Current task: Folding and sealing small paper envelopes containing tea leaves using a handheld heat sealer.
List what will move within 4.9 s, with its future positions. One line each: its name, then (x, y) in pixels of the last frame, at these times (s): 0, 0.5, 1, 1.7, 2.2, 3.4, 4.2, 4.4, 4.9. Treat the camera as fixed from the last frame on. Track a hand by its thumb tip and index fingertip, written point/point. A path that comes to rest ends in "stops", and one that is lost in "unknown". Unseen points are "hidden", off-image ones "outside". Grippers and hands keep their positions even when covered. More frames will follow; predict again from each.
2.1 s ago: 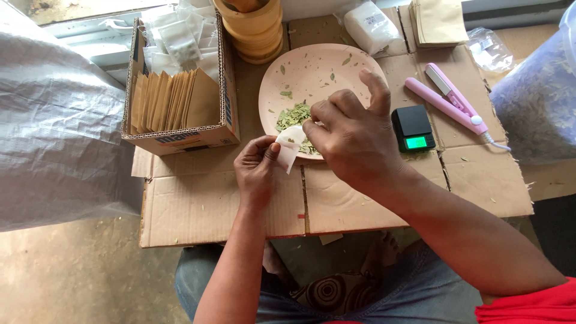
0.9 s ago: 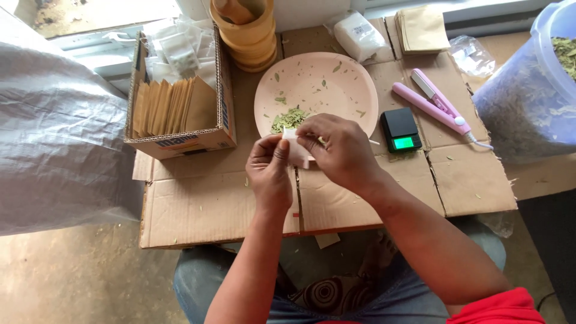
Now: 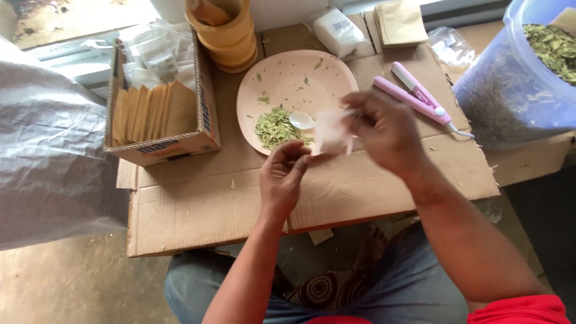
white tea bag: (332, 131) (389, 103) (388, 105) (389, 108) (389, 108) (389, 108) (389, 108) (389, 108) (385, 104)
left hand: (311, 157)/(301, 142) (295, 171)/(294, 161) stops
right hand: (346, 119)/(343, 101) (404, 94)/(405, 81) (402, 98)/(407, 85) (417, 142)/(420, 137) (414, 141)/(413, 142) (413, 140)/(412, 142) (422, 123)/(424, 121) (415, 108)/(418, 102) (407, 95)/(411, 81)

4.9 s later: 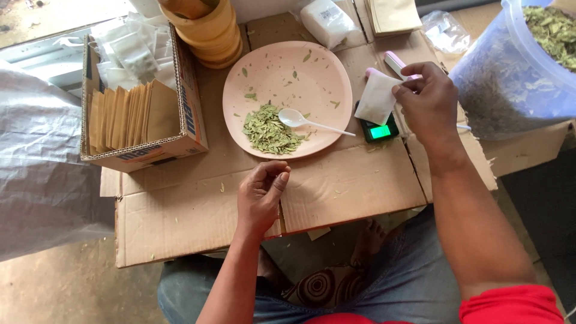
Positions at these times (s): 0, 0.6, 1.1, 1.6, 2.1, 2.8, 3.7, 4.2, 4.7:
white tea bag: (377, 98) (286, 128) (274, 139) (261, 121) (266, 116) (266, 112) (283, 100) (280, 121) (323, 123)
left hand: (285, 174)/(285, 164) (291, 144)/(267, 112) (266, 135)/(263, 134) (259, 111)/(261, 112) (260, 101)/(263, 109) (259, 97)/(258, 108) (275, 90)/(280, 92) (265, 131)/(268, 118) (282, 149)/(281, 138)
right hand: (400, 87)/(404, 73) (299, 120)/(299, 102) (291, 131)/(292, 116) (305, 125)/(303, 112) (290, 114)/(280, 97) (291, 122)/(285, 93) (311, 110)/(312, 89) (296, 118)/(299, 115) (347, 107)/(345, 106)

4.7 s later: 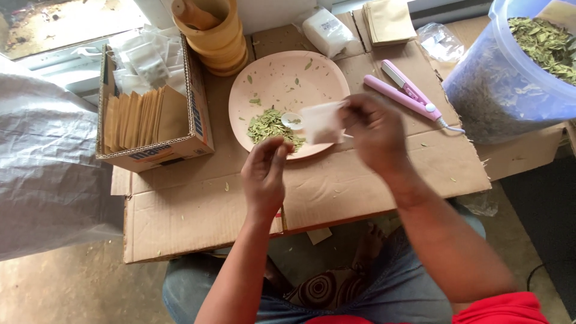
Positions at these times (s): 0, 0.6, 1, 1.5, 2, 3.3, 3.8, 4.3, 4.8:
white tea bag: (322, 123) (377, 103) (374, 105) (374, 105) (374, 105) (374, 107) (327, 95) (271, 117) (267, 118)
left hand: (285, 148)/(284, 138) (276, 181)/(279, 175) (276, 181)/(280, 177) (277, 181)/(281, 177) (278, 181)/(281, 177) (278, 182)/(280, 178) (276, 157)/(277, 149) (266, 120)/(255, 98) (264, 108)/(265, 104)
right hand: (345, 109)/(343, 108) (397, 91)/(395, 92) (407, 93)/(410, 87) (338, 176)/(336, 176) (335, 179)/(332, 179) (365, 84)/(356, 83) (322, 77)/(314, 68) (277, 100)/(275, 91) (272, 109)/(270, 102)

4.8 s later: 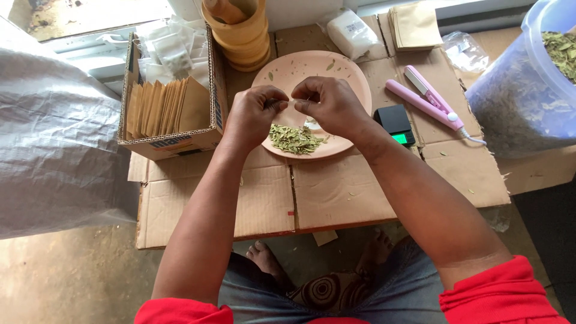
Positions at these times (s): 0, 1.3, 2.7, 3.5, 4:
white tea bag: (290, 114) (293, 106) (342, 95) (401, 112) (402, 115)
left hand: (288, 104)/(289, 100) (295, 90)/(300, 88) (298, 130)/(286, 108) (289, 187)/(286, 172) (288, 188)/(286, 174)
right hand: (295, 105)/(294, 99) (308, 101)/(301, 84) (359, 90)/(356, 65) (425, 106)/(423, 99) (446, 119)/(445, 113)

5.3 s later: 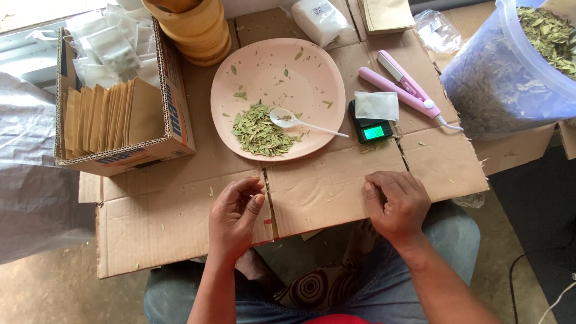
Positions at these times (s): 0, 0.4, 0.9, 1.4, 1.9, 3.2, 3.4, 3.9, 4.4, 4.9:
white tea bag: (376, 105) (376, 105) (374, 97) (289, 159) (259, 156) (265, 168) (266, 172) stops
pink handheld heat sealer: (400, 86) (400, 86) (400, 86) (400, 86) (390, 81) (281, 160) (281, 164) stops
left hand: (261, 196)/(257, 180) (262, 197)/(260, 182) (261, 195)/(257, 180) (294, 170)/(286, 150) (250, 154)/(254, 156) (254, 158)/(259, 157) stops
right hand: (365, 179)/(367, 178) (411, 114)/(412, 106) (389, 94)/(397, 78) (295, 149)/(290, 145) (384, 92)/(398, 66) (307, 164)/(298, 133) (303, 169)/(294, 140) (299, 170)/(289, 144) stops

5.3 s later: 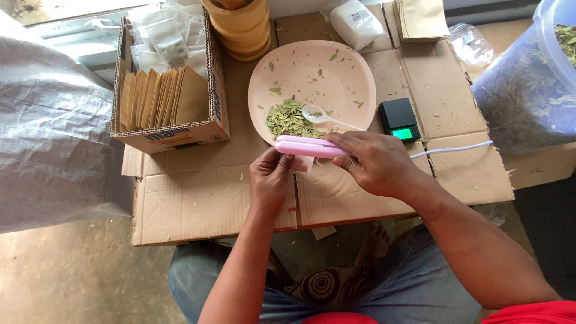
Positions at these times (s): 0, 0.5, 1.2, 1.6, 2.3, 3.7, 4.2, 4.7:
pink handheld heat sealer: (322, 148) (323, 146) (323, 145) (323, 144) (323, 145) (324, 144) (417, 71) (426, 87)
right hand: (332, 158)/(324, 137) (334, 156)/(327, 135) (334, 155)/(328, 135) (335, 155)/(328, 135) (335, 155)/(328, 135) (335, 154)/(328, 134) (422, 90)/(432, 71) (435, 87)/(450, 77)

